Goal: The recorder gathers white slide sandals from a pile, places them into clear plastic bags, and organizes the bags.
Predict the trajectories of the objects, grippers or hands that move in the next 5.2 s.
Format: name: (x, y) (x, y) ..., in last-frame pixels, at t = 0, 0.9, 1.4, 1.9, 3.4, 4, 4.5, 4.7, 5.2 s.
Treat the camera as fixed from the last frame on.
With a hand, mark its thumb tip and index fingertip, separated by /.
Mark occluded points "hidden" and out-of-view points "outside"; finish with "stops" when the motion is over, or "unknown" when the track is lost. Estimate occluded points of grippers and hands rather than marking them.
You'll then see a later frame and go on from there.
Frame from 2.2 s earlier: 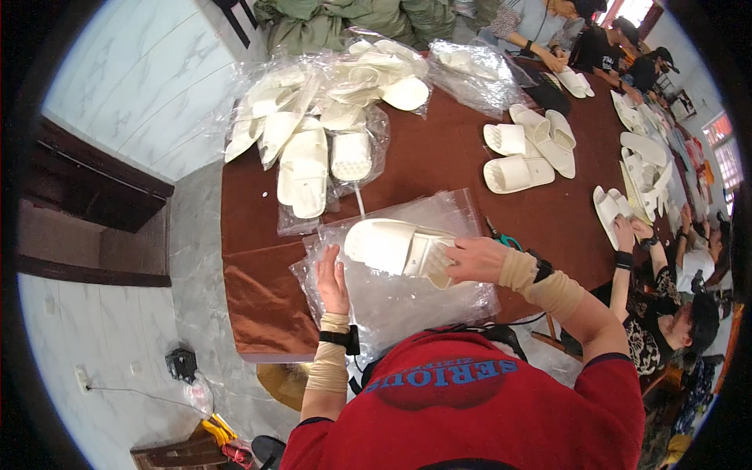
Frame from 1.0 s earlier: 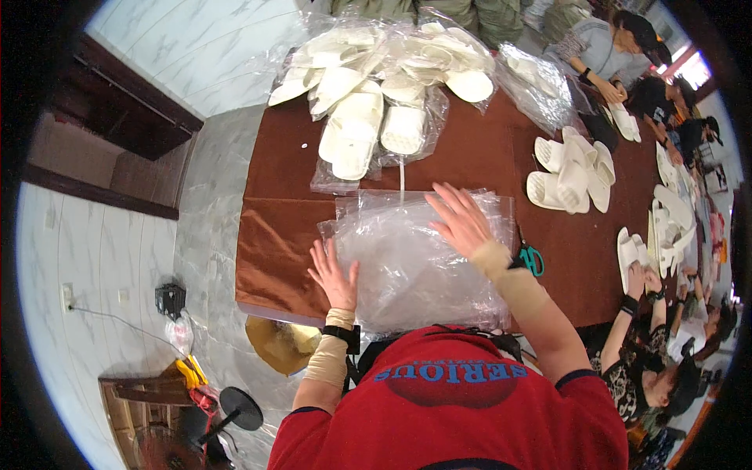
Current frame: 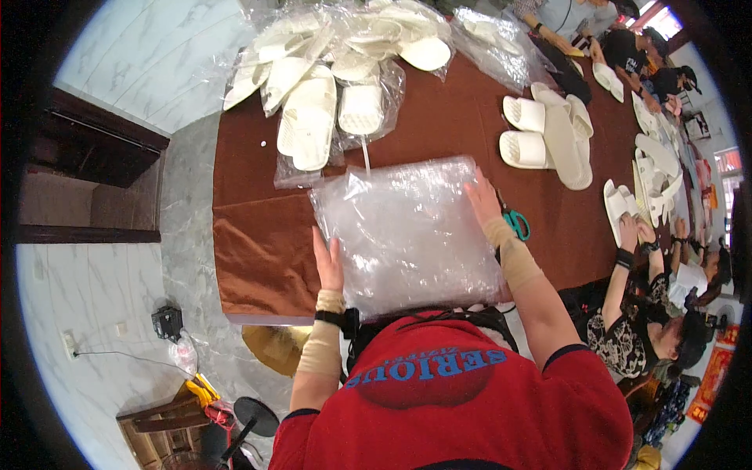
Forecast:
stack of clear plastic bags: (405, 237) (406, 232) (402, 222) (403, 229) (401, 196) stops
pair of white slide sandals: (308, 117) (308, 117) (308, 117) (308, 117) (441, 240) (428, 246) (417, 236) (415, 235) (408, 235)
clear plastic bag: (307, 132) (307, 132) (307, 132) (307, 132) (433, 227) (431, 242) (427, 240) (424, 238) (417, 238)
left hand: (335, 240)/(314, 226) (333, 245)/(326, 243) (327, 244)/(316, 231) (353, 261)/(345, 241) (413, 243)/(413, 212) (367, 261)/(363, 252) (370, 265)/(368, 253) (369, 262)/(371, 255) (370, 256)/(367, 249)
right hand: (466, 186)/(479, 167) (482, 226)/(495, 219) (483, 220)/(492, 207) (443, 261)/(442, 231) (455, 206)/(454, 168) (485, 273)/(468, 244) (469, 270)/(454, 240) (459, 254)/(443, 233) (459, 256)/(447, 228)

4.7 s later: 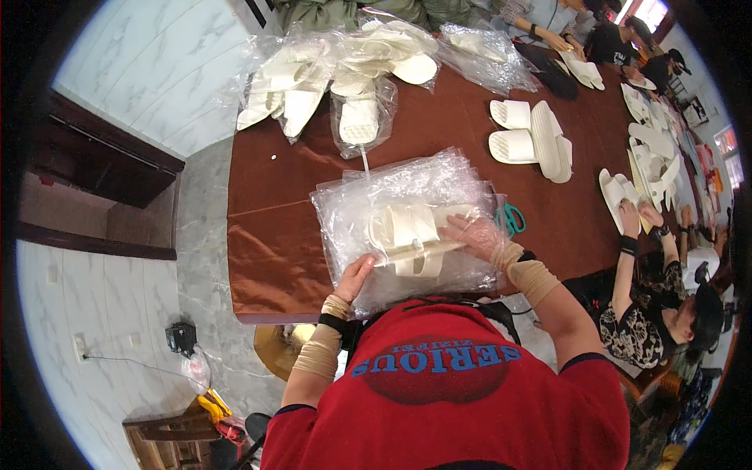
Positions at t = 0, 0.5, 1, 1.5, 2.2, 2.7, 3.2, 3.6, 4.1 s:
pair of white slide sandals: (417, 237) (411, 237) (400, 243) (400, 247) (499, 211) (415, 236) (567, 144) (566, 136) (566, 136)
clear plastic bag: (425, 239) (418, 238) (409, 240) (406, 243) (400, 231) (408, 222) stops
left hand: (372, 260)/(374, 256) (373, 254)/(371, 249) (366, 261)/(370, 260) (343, 241)/(332, 222) (360, 260)/(344, 238) (365, 258)/(345, 235) (362, 259)/(345, 236) (351, 269)/(334, 245) (361, 265)/(343, 245)
right hand: (458, 249)/(441, 229) (458, 252)/(445, 225) (423, 241)/(415, 233) (416, 249)/(406, 244) (510, 211)/(509, 199) (422, 238)/(418, 234) (578, 143)/(578, 132) (504, 109)/(500, 100) (374, 115)/(374, 105)

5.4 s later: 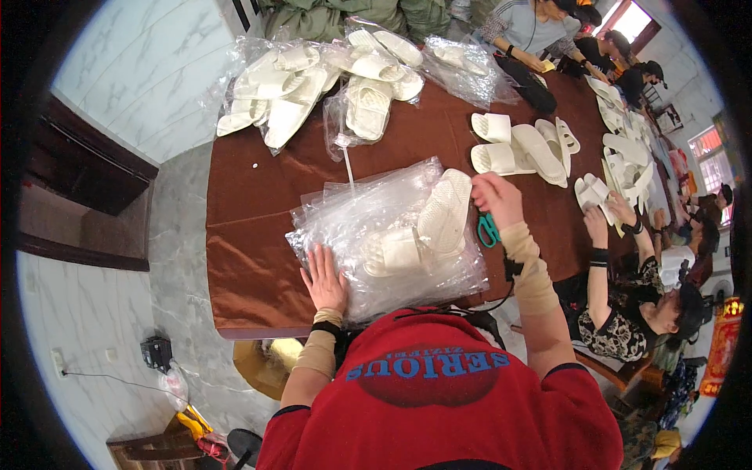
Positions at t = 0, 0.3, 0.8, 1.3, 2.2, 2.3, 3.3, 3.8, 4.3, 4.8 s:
pair of white slide sandals: (423, 230) (419, 223) (415, 232) (440, 222) (458, 214) (459, 214) (494, 156) stops
clear plastic bag: (411, 233) (405, 231) (396, 239) (382, 232) (377, 219) (378, 214) (393, 237) (397, 236) (389, 238) (388, 242)
right hand: (480, 184)/(473, 184) (458, 204)/(462, 210) (439, 220)/(436, 218) (467, 218)/(456, 217) (482, 217)/(479, 209) (485, 217)/(482, 208) (449, 245)/(454, 233) (452, 250)/(446, 240) (451, 258)/(444, 256) (467, 264)/(455, 262)

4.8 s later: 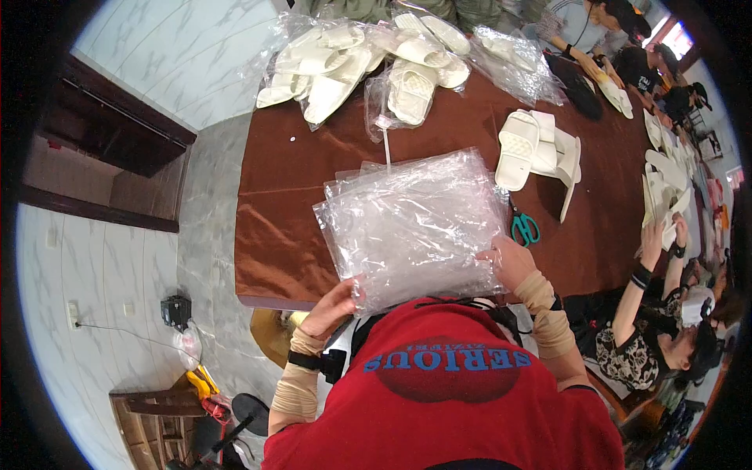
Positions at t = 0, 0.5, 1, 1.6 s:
left hand: (347, 289)/(354, 274) (343, 253)/(342, 254) stops
right hand: (494, 262)/(481, 258) (512, 247)/(506, 235) (494, 230)/(491, 199) (431, 247)/(419, 218)

